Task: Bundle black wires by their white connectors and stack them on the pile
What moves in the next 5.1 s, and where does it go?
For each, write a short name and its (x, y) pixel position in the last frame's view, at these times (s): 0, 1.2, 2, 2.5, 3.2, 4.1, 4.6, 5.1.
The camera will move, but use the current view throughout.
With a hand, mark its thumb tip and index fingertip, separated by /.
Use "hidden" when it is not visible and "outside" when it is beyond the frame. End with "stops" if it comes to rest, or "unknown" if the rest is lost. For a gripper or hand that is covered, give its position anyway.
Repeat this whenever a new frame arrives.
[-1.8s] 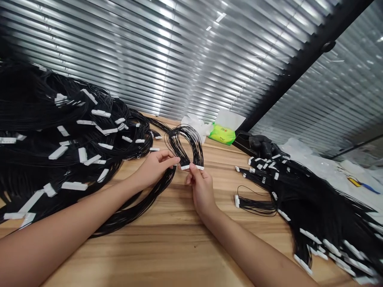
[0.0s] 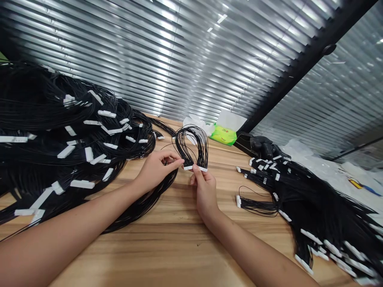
left hand: (184, 160)/(182, 163) (176, 154)/(175, 159) (173, 148)/(174, 150) (170, 151)/(166, 159) (180, 160)/(184, 160) (164, 143)/(163, 152) (170, 157)/(157, 162) (174, 155)/(167, 153)

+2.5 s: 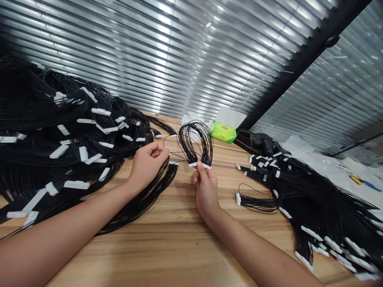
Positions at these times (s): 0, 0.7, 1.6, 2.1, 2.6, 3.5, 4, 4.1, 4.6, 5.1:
black wire harness with white connectors: (196, 143) (192, 144) (195, 143) (196, 143) (194, 144) (186, 143) (171, 154) stops
left hand: (168, 150)/(163, 157) (178, 159)/(182, 159) (162, 141)/(160, 151) (167, 155)/(154, 161) (172, 153)/(165, 152) (167, 146)/(172, 146) (174, 152)/(178, 151) (175, 152)/(176, 156) (179, 160)/(180, 165) (174, 151)/(176, 155)
right hand: (199, 161)/(196, 166) (196, 162)/(192, 168) (198, 160)/(195, 165) (200, 161)/(196, 167) (197, 161)/(195, 169) (189, 165)/(186, 170) (183, 168)/(180, 175) (184, 168)/(181, 175) (186, 167)/(185, 179) (186, 167)/(181, 175)

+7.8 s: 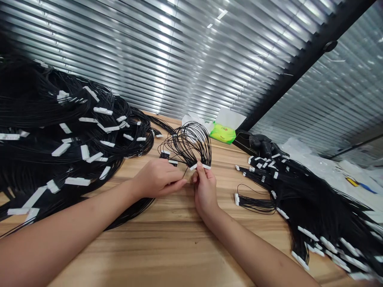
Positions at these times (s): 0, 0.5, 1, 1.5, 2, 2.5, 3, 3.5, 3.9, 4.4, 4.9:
left hand: (185, 178)/(173, 184) (181, 161)/(182, 159) (182, 163)/(181, 161) (182, 165)/(173, 168) (182, 168)/(175, 174) (182, 163)/(184, 162) (182, 164)/(187, 162) (182, 163)/(184, 163) (182, 165)/(179, 165) (190, 187)/(180, 185) (176, 154)/(176, 159)

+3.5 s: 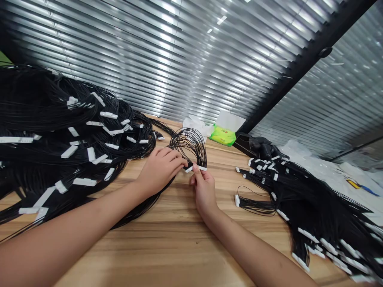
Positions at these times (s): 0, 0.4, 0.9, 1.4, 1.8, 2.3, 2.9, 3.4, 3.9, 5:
black wire harness with white connectors: (189, 147) (188, 149) (192, 146) (191, 146) (189, 147) (182, 150) (171, 157) (169, 162) (166, 188) (159, 184)
left hand: (184, 165)/(185, 165) (183, 166)/(181, 166) (192, 188)/(182, 186) (178, 156)/(177, 161) (174, 154)/(176, 154) (175, 156)/(179, 154) (179, 155)/(181, 157) (180, 158)/(182, 160) (170, 163)/(175, 163) (178, 161)/(181, 162)
right hand: (194, 163)/(192, 173) (194, 163)/(192, 173) (203, 161)/(199, 172) (200, 162)/(197, 171) (197, 163)/(194, 171) (190, 165)/(189, 180) (184, 168)/(180, 178) (189, 168)/(181, 172) (189, 173)/(184, 178) (183, 175)/(180, 182)

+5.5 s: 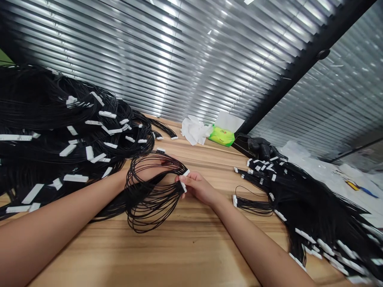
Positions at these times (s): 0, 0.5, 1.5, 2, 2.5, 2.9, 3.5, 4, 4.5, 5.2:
black wire harness with white connectors: (154, 191) (156, 192) (154, 191) (151, 195) (152, 193) (162, 173) (196, 144) (193, 143) (188, 147) (185, 148)
right hand: (181, 177)/(176, 186) (184, 177)/(177, 183) (182, 178)/(175, 185) (178, 182)/(176, 192) (179, 179)/(176, 190) (185, 167)/(181, 174) (209, 158)/(203, 167) (204, 162)/(198, 164) (199, 160)/(195, 169) (196, 160)/(193, 173)

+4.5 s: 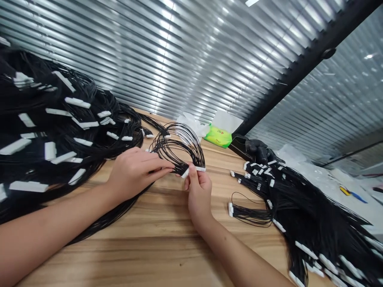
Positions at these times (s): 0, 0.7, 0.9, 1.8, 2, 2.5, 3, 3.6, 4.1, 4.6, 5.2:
black wire harness with white connectors: (180, 148) (176, 149) (176, 150) (177, 150) (176, 151) (160, 158) (153, 173) (150, 185) (151, 184) (149, 187) (148, 191)
left hand: (169, 167)/(170, 166) (169, 169)/(169, 170) (169, 169)/(170, 169) (175, 206)/(167, 204) (172, 179)/(173, 180) (166, 160)/(165, 159) (168, 165)/(174, 165) (169, 168)/(173, 171) (170, 165)/(170, 166) (170, 171)/(171, 173) (172, 169)/(174, 174)
right hand: (192, 164)/(187, 174) (188, 164)/(185, 178) (187, 164)/(184, 179) (190, 162)/(187, 172) (188, 162)/(185, 171) (173, 169)/(172, 179) (169, 176)/(169, 185) (172, 182)/(169, 188) (173, 178)/(167, 183) (170, 182)/(165, 187) (172, 181)/(167, 190)

